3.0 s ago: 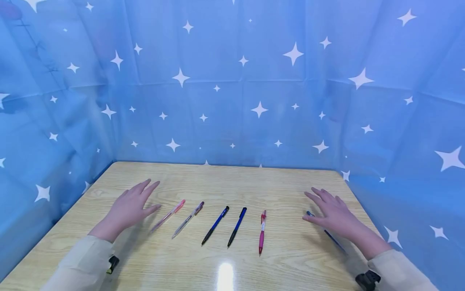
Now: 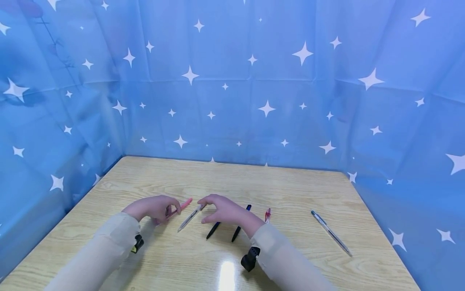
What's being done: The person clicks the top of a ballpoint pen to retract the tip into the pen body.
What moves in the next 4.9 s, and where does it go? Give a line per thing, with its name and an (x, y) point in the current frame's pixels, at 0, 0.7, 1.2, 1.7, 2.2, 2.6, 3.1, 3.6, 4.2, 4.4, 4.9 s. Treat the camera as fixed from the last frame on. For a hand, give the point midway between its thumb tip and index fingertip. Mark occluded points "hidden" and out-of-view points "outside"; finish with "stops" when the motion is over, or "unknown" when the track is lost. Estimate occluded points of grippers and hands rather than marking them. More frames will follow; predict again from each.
clear pen with light pink top: (177, 211) (189, 199) (198, 195) (209, 190) (220, 189) (227, 191) (231, 193) (230, 193) (213, 191) (204, 192) (187, 199)
left hand: (177, 219) (187, 211) (196, 207) (209, 201) (220, 202) (227, 203) (231, 205) (229, 205) (211, 201) (203, 201) (185, 208)
right hand: (205, 212) (215, 196) (218, 187) (225, 179) (230, 175) (233, 176) (237, 178) (236, 178) (224, 179) (219, 183) (213, 202)

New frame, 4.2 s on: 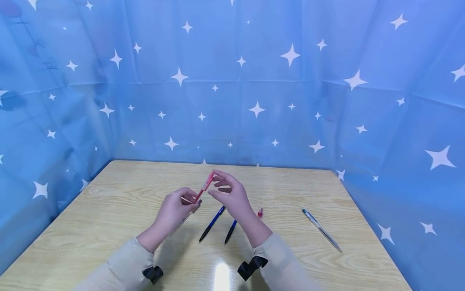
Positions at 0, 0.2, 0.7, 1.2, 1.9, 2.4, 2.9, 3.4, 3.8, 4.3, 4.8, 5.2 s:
clear pen with light pink top: (201, 192) (193, 193) (174, 201) (168, 208) (188, 213) stops
clear pen with purple top: (187, 216) (187, 216) (187, 216) (187, 216) (187, 216) (187, 216) (193, 221) (194, 221) (207, 217) (220, 214) (237, 206) (242, 203)
left hand: (203, 202) (194, 203) (176, 211) (168, 216) (174, 209) (191, 217) (191, 225) (188, 219) (201, 219) (216, 218) (229, 211) (235, 208)
right hand: (216, 180) (210, 185) (205, 204) (207, 214) (215, 212) (214, 216) (210, 221) (215, 217) (225, 207) (236, 199) (240, 183) (241, 176)

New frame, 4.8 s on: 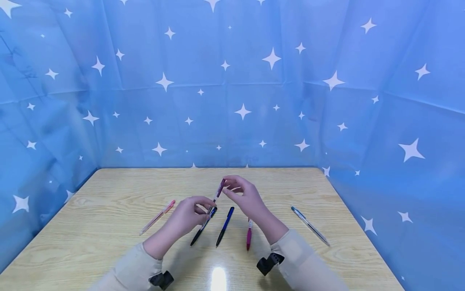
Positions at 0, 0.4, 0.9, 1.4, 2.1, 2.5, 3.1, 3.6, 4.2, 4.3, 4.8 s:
clear pen with purple top: (214, 201) (219, 197) (221, 194) (221, 195) (223, 193) (212, 191) (187, 200) (177, 210) (171, 217) stops
left hand: (218, 212) (224, 209) (228, 206) (229, 206) (230, 206) (217, 205) (193, 212) (180, 220) (177, 226) (177, 226) (186, 222)
right hand: (228, 184) (229, 177) (232, 173) (231, 175) (231, 175) (222, 177) (208, 197) (202, 214) (201, 219) (201, 220) (209, 220)

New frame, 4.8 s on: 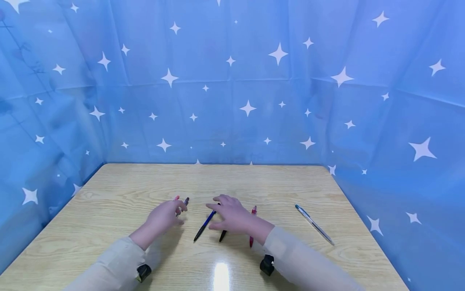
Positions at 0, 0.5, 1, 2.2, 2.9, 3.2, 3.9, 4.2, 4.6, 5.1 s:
blue pen with black grip: (207, 221) (207, 221) (210, 221) (225, 202) (237, 194) (237, 195) (235, 200) (234, 198) (228, 197) (215, 204)
left hand: (190, 218) (210, 223) (212, 231) (228, 211) (245, 205) (246, 206) (241, 209) (241, 208) (235, 208) (220, 215)
right hand: (213, 216) (224, 217) (229, 222) (243, 188) (249, 173) (250, 173) (249, 178) (248, 178) (240, 178) (232, 188)

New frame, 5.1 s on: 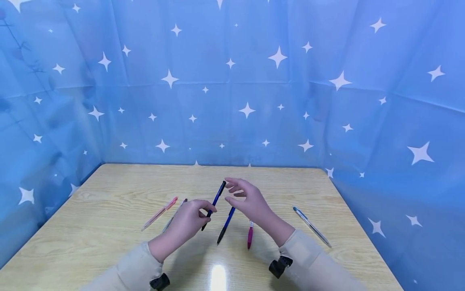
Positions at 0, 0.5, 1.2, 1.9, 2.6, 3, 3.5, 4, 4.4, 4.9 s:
blue pen with black grip: (214, 204) (203, 205) (197, 210) (204, 207) stops
blue pen with black grip: (227, 224) (227, 224) (227, 224) (227, 224) (227, 224) (227, 224) (228, 223) (227, 220) (234, 208) (236, 196)
left hand: (218, 216) (205, 219) (199, 226) (208, 219) (232, 227) (236, 232) (230, 234) (229, 229) (234, 221) (238, 210)
right hand: (230, 189) (232, 206) (229, 217) (240, 215) (257, 220) (262, 222) (263, 224) (260, 213) (256, 201) (252, 182)

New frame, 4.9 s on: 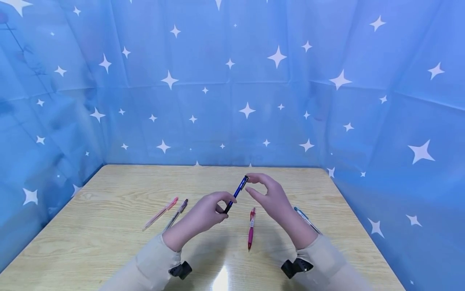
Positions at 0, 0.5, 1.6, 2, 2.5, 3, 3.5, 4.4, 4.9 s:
blue pen with black grip: (235, 196) (235, 194) (232, 193) (230, 193) (224, 194) (217, 207) (209, 215) (204, 221) (204, 221)
left hand: (238, 210) (239, 207) (239, 209) (238, 208) (231, 211) (224, 219) (218, 225) (219, 224) (241, 220)
right hand: (252, 182) (249, 174) (244, 177) (244, 177) (241, 178) (238, 195) (238, 211) (248, 219) (260, 220)

